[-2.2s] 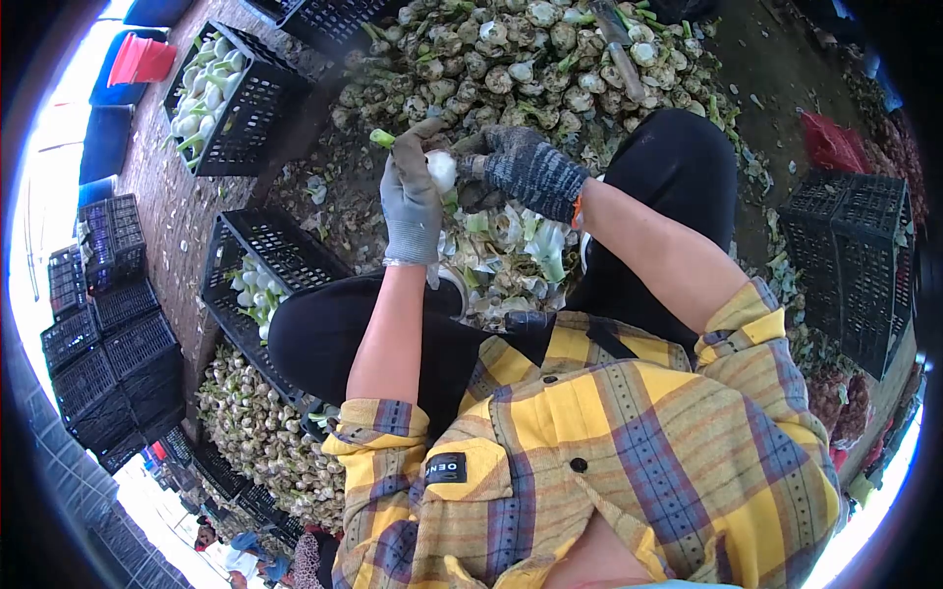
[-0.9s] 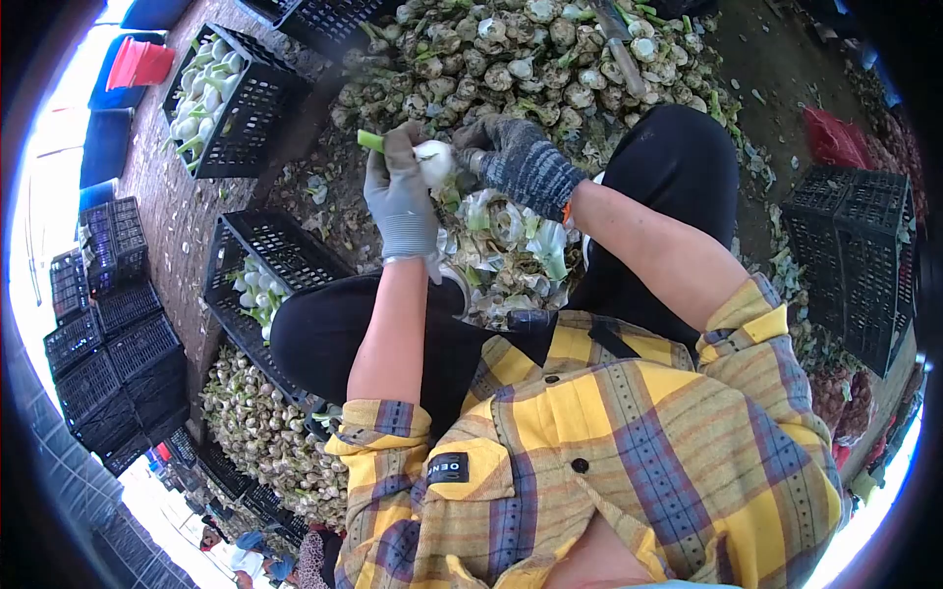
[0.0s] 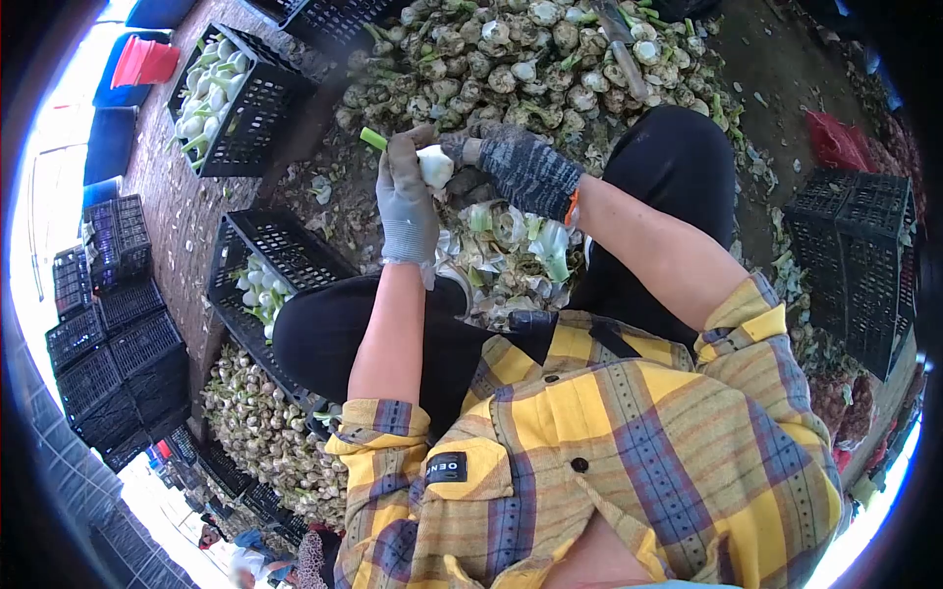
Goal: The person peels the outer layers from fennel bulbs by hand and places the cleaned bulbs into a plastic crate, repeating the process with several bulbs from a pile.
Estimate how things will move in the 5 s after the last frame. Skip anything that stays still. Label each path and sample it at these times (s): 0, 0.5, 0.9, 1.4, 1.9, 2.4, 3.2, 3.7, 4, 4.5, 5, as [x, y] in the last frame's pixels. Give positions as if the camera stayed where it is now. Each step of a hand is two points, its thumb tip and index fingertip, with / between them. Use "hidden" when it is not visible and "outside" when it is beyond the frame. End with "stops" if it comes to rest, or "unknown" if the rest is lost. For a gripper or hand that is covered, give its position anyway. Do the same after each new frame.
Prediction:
white bulb with green stalk: [433, 165] [430, 167] [424, 167] [421, 173] [420, 167] [421, 168] [415, 165] [407, 166] [405, 167] [410, 172] [268, 218]
left hand: [397, 137]/[426, 131] [391, 137]/[429, 131] [387, 142]/[425, 133] [383, 146]/[420, 136] [378, 145]/[408, 127] [388, 143]/[420, 124] [384, 144]/[414, 124] [375, 148]/[403, 126] [370, 152]/[396, 130] [378, 153]/[406, 132] [267, 213]/[262, 192]
right hand: [447, 150]/[445, 160] [443, 156]/[441, 160] [453, 169]/[445, 151] [457, 196]/[444, 187] [448, 149]/[442, 156] [433, 154]/[439, 159] [437, 169]/[435, 164] [430, 167]/[430, 151] [441, 232]/[432, 221] [446, 231]/[437, 219] [536, 63]/[507, 71]

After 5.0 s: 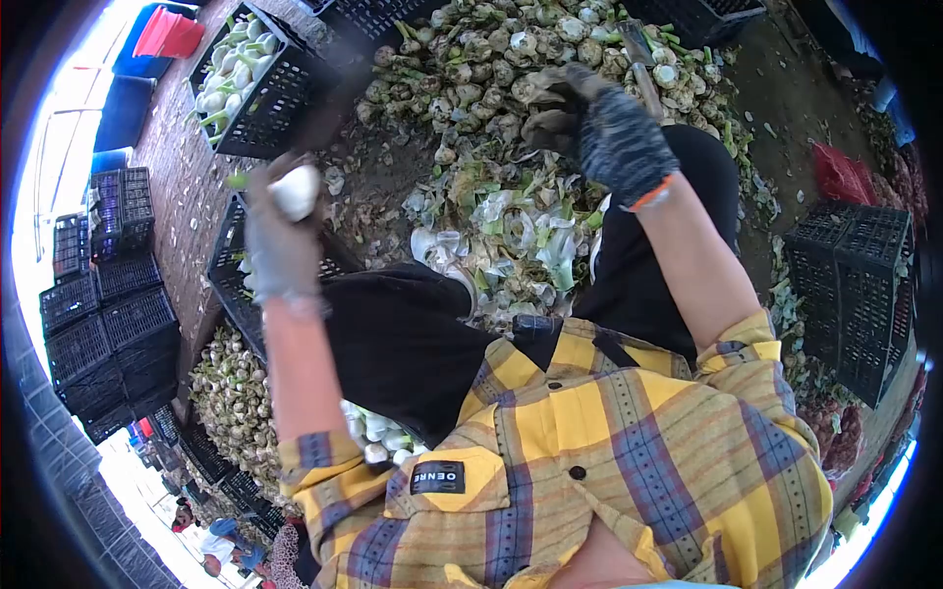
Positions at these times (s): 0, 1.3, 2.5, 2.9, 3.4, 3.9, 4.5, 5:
white bulb with green stalk: hidden [425, 133] [505, 149] [499, 143] [503, 139] [488, 139] [457, 140] [469, 162]
left hand: [293, 187]/[290, 165] [434, 126]/[417, 128] [489, 129]/[499, 115] [477, 115]/[493, 114] [471, 117]/[500, 120] [469, 120]/[502, 123] [433, 122]/[447, 117] [431, 125]/[473, 133]
right hand: [572, 74]/[544, 78] [620, 54]/[598, 69] [521, 144]/[518, 145] [520, 138]/[521, 137] [522, 133]/[519, 122] [526, 134]/[520, 129] [553, 108]/[532, 108] [494, 154]/[493, 167]

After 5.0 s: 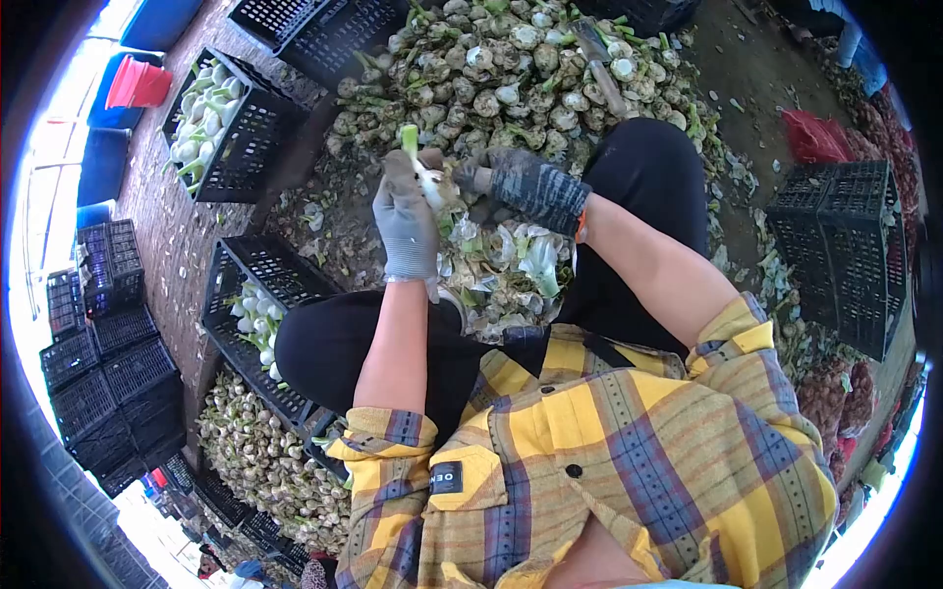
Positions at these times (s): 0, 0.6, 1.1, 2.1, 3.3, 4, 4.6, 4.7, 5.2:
left hand: [390, 157]/[433, 158] [413, 155]/[453, 164] [392, 153]/[439, 156] [402, 152]/[435, 154] [409, 153]/[414, 160] [403, 160]/[434, 154] [394, 158]/[424, 155] [398, 159]/[421, 154] [415, 157]/[435, 158]
right hand: [456, 176]/[458, 189] [456, 187]/[448, 186] [469, 194]/[466, 186] [467, 177]/[457, 178] [453, 180]/[458, 189] stops

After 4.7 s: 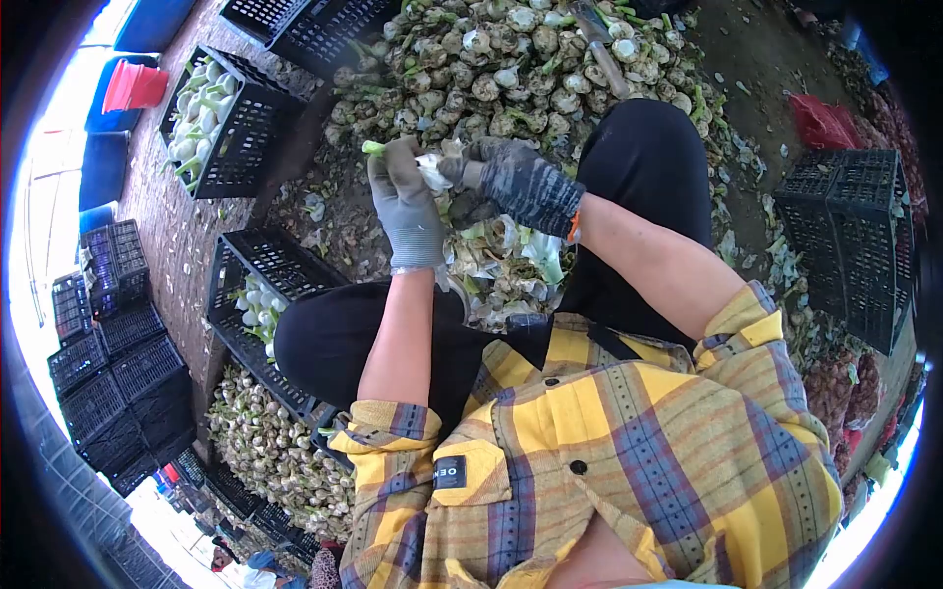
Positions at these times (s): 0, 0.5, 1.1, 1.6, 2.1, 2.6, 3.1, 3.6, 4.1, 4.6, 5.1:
white bulb with green stalk: [433, 171] [438, 170] [437, 166] [404, 174] [286, 252] hidden hidden hidden hidden hidden hidden
white bulb with green stalk: hidden hidden hidden hidden hidden hidden [479, 35] [453, 67] [493, 133] [491, 161] [490, 152]
left hand: [388, 149]/[413, 142] [405, 146]/[427, 146] [404, 145]/[413, 142] [365, 155]/[390, 144] [282, 244]/[270, 242] [254, 157]/[253, 162] [487, 44]/[465, 21] [458, 54]/[448, 62] [474, 102]/[486, 101] [483, 142]/[477, 126] [456, 127]/[476, 128]
right hand: [448, 165]/[452, 175] [447, 160]/[439, 170] [455, 171]/[455, 174] [470, 164]/[470, 168] [478, 200]/[471, 182] [485, 207]/[476, 188] [549, 164]/[525, 152] [545, 163]/[531, 141] [525, 131]/[512, 136] [508, 157]/[510, 166] [514, 144]/[506, 148]

